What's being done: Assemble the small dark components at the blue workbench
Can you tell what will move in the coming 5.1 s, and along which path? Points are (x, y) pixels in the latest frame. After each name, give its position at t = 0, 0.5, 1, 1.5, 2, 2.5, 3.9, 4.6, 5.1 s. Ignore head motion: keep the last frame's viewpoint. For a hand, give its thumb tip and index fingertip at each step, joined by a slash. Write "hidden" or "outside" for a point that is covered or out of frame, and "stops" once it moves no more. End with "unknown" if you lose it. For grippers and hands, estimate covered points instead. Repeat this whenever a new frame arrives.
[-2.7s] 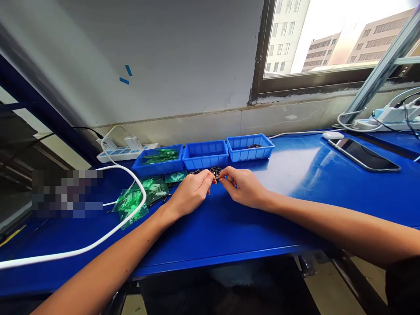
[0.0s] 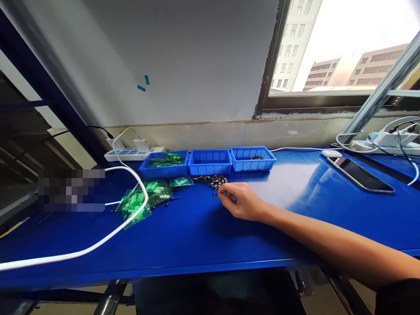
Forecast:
small black screw: (216, 194) (215, 195) (217, 190) (219, 188) (223, 181) (222, 185) (220, 189) stops
right hand: (219, 197)/(218, 201) (220, 197)/(219, 201) (220, 194)/(220, 193) (221, 191)/(220, 189) (226, 186)/(223, 187) (225, 186)/(224, 188) (219, 198)/(226, 202) (217, 200)/(222, 204) (219, 199)/(230, 208)

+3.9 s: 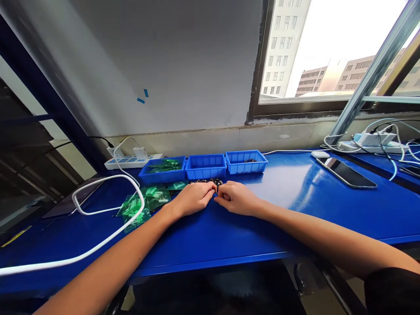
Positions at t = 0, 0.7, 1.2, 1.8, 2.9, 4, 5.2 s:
left hand: (212, 191)/(216, 195) (212, 189)/(213, 196) (213, 193)/(220, 192) (214, 194)/(219, 198) (213, 199)/(214, 206) (213, 196)/(208, 205) (211, 198)/(208, 206)
right hand: (216, 200)/(222, 203) (214, 202)/(218, 205) (215, 201)/(225, 208) (215, 201)/(224, 208) (215, 198)/(229, 207) (218, 200)/(215, 194) (219, 196)/(214, 195)

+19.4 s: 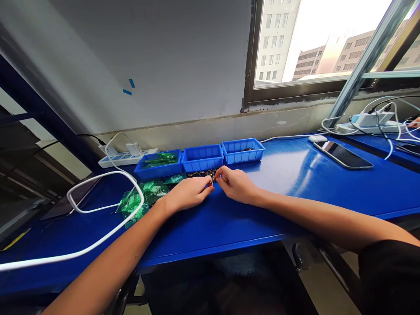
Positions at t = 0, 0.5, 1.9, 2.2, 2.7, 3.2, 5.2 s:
left hand: (213, 188)/(208, 193) (212, 183)/(211, 191) (214, 179)/(210, 193) stops
right hand: (218, 179)/(214, 179) (219, 178)/(216, 180) (216, 179)/(216, 184) (216, 181)/(219, 188) (216, 183)/(219, 191) (215, 183)/(216, 189) (217, 185)/(220, 191)

